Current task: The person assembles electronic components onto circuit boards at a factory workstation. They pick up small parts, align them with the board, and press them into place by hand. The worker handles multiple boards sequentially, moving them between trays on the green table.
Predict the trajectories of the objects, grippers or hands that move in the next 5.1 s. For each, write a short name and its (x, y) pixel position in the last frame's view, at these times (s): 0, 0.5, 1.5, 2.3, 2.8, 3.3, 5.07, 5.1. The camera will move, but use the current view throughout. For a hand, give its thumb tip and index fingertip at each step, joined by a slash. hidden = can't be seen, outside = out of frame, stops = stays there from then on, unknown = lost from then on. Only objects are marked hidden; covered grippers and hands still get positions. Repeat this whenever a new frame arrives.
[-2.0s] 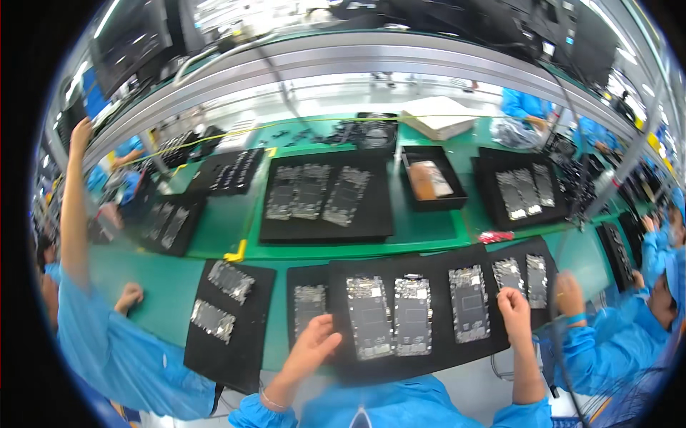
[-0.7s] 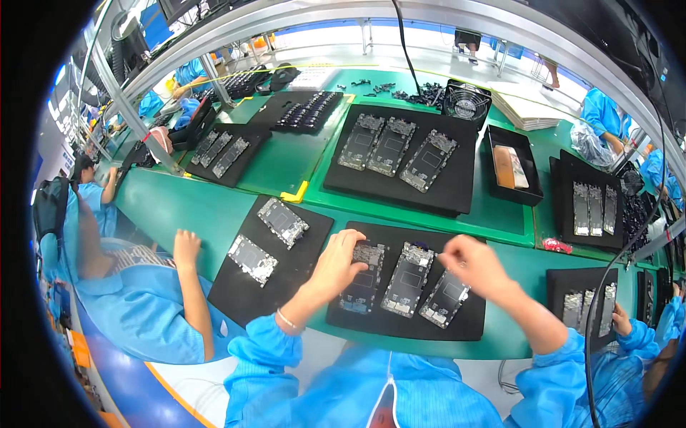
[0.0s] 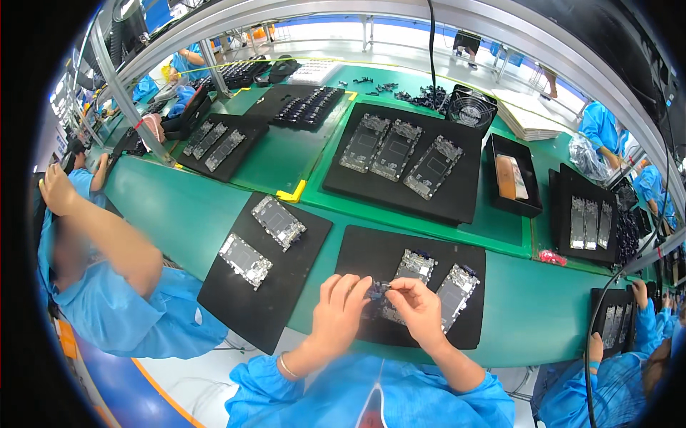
circuit board: (374, 300) (380, 300) (375, 283) stops
circuit board: (411, 278) (411, 278) (423, 286) (433, 302) (428, 326) (436, 328) (414, 307) (415, 307)
left hand: (366, 302)/(368, 280) (365, 308)/(373, 290) (422, 282)/(429, 255) (420, 306)/(432, 290) (409, 327)/(422, 324) (431, 335)/(447, 339) (393, 357)/(400, 343) (394, 361)/(399, 345)
right hand: (390, 294)/(390, 286) (390, 299)/(394, 292) (446, 277)/(446, 266) (438, 301)/(445, 295) (432, 333)/(442, 321) (447, 345)/(453, 329) (411, 353)/(414, 343) (411, 354)/(413, 343)

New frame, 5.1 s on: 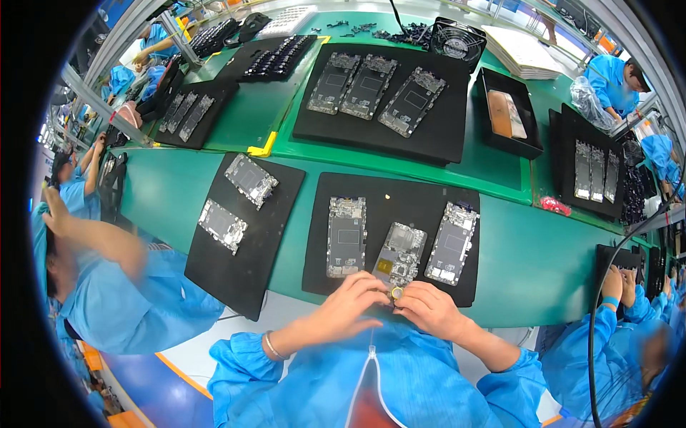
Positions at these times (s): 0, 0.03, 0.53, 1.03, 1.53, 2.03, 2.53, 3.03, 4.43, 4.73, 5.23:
circuit board: (399, 260) (399, 260) (399, 269) (403, 266) (412, 272) (409, 268) (389, 254) (390, 253) (397, 260) (408, 233) (417, 253)
left hand: (379, 317)/(384, 302) (381, 321)/(384, 304) (375, 302)/(376, 289) (395, 311)/(389, 298) (397, 318)/(392, 303) (394, 315)/(391, 300) (388, 302)/(387, 286) (394, 303)/(385, 278) (385, 273)/(400, 275) (387, 241)/(370, 211) (414, 259)/(422, 239)
right hand: (399, 312)/(400, 301) (399, 313)/(399, 302) (404, 314)/(408, 304) (408, 323)/(418, 298) (407, 317)/(413, 300) (407, 314)/(411, 296) (409, 306)/(410, 288) (404, 305)/(408, 288) (414, 294)/(413, 276) (429, 234)/(426, 222) (432, 241)/(421, 230)

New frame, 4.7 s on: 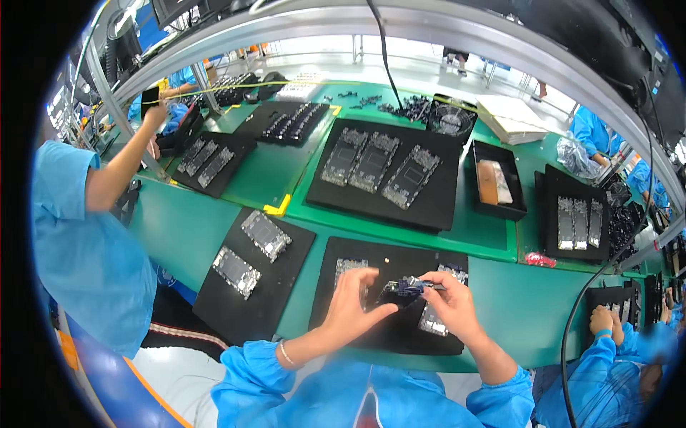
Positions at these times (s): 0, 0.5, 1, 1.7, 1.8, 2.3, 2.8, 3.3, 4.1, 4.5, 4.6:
circuit board: (405, 291) (412, 307) (401, 304) (386, 352) (383, 354) (385, 343) (386, 340) (388, 344) stops
left hand: (387, 297)/(373, 272) (409, 312)/(417, 295) (398, 296)/(398, 277) (377, 316)/(403, 332) (373, 328)/(399, 330) (392, 343)/(387, 321) (393, 344)/(388, 324) (390, 351)/(385, 332) stops
right hand: (423, 292)/(421, 281) (425, 297)/(416, 288) (421, 296)/(415, 284) (405, 337)/(403, 328) (402, 339)/(399, 330) (410, 343)/(400, 329) (408, 346)/(400, 331) (402, 350)/(408, 332) (401, 351)/(403, 346) (406, 349)/(408, 345) (407, 349)/(408, 345)

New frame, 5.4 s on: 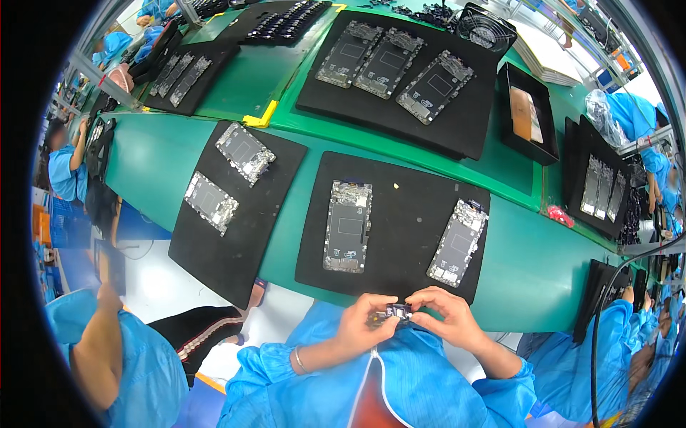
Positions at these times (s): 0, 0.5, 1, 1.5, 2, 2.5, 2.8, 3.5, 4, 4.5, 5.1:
circuit board: (392, 314) (391, 314) (386, 315) (383, 316) (382, 313) (378, 302) (383, 285) (395, 274) (406, 236) (414, 230) (414, 230)
circuit board: (458, 242) (458, 242) (458, 242) (458, 242) (458, 242) (458, 242) (458, 242) (458, 242) (458, 242) (460, 243) (469, 260)
left hand: (397, 323)/(391, 299) (394, 321)/(386, 299) (396, 323)/(388, 299) (391, 323)/(388, 299) (388, 319)/(387, 296) (384, 307)/(381, 281) (381, 289)/(378, 262) (383, 247)/(397, 221) (423, 197)/(413, 191) (442, 217)/(446, 182) (457, 258)/(465, 236)
right hand: (413, 320)/(409, 298) (407, 321)/(403, 305) (404, 323)/(402, 305) (404, 322)/(400, 312) (402, 319)/(398, 310) (401, 308)/(394, 295) (405, 288)/(412, 259) (400, 264)/(384, 254) (472, 217)/(479, 205) (478, 218)/(481, 210) (478, 257)/(480, 246)

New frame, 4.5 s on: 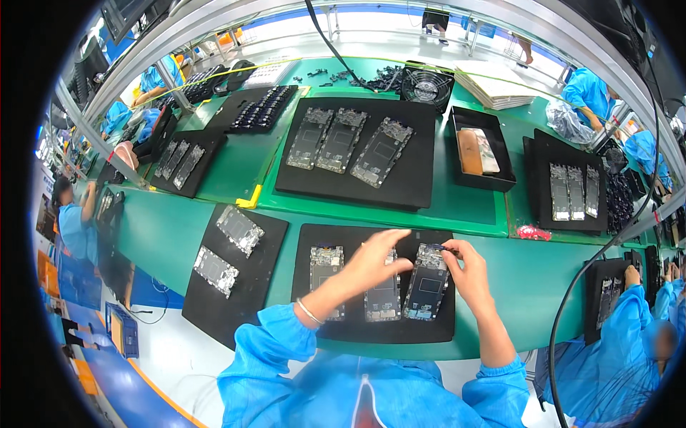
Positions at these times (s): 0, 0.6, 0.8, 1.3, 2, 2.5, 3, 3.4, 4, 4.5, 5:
circuit board: (427, 281) (425, 293) (425, 299) (423, 304) (440, 305) (423, 315) (427, 308) (437, 292) stops
left hand: (408, 263)/(406, 232) (421, 294)/(423, 274) (422, 303)/(426, 284) (422, 308)/(427, 290) (426, 311)/(436, 297) (408, 316)/(421, 306) (420, 307)/(424, 291) (398, 259)/(393, 231) (372, 289)/(376, 262) (382, 281)/(383, 249) (324, 277)/(327, 250)
right hand: (444, 256)/(446, 248) (442, 290)/(442, 280) (441, 297)/(444, 289) (438, 303)/(445, 296) (453, 304)/(454, 296) (434, 316)/(438, 307) (438, 292)/(436, 287) (464, 260)/(461, 261) (392, 269)/(390, 265) (407, 246)/(406, 245) (364, 262)/(364, 261)

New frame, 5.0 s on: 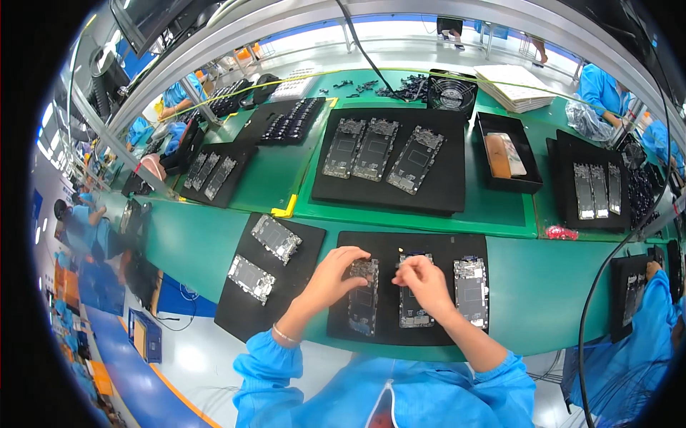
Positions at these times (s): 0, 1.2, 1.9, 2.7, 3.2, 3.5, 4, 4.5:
black foam tray: (269, 280) (269, 280) (296, 290) (356, 295) (429, 291) stops
circuit board: (363, 296) (373, 290) (377, 290) hidden hidden hidden hidden hidden
circuit board: (275, 238) (275, 238) (294, 238) (297, 264) (378, 296) (379, 305) (394, 294) (408, 303)
circuit board: (251, 278) (251, 278) (280, 285) (351, 315) (442, 307) (443, 299) (437, 279) (437, 279)
left hand: (364, 283)/(367, 256) (375, 278)/(372, 243) (252, 268)/(254, 271) (309, 345)/(309, 321) (406, 348)/(409, 330) (393, 288)/(393, 258) (396, 297)/(391, 274) (403, 312)/(401, 298)
right hand: (403, 267)/(402, 266) (555, 233)/(556, 232) (362, 351)/(360, 342) (459, 293)/(456, 271) (483, 255)/(485, 239) (421, 346)/(422, 316) (415, 284)/(410, 272) (414, 304)/(417, 296)

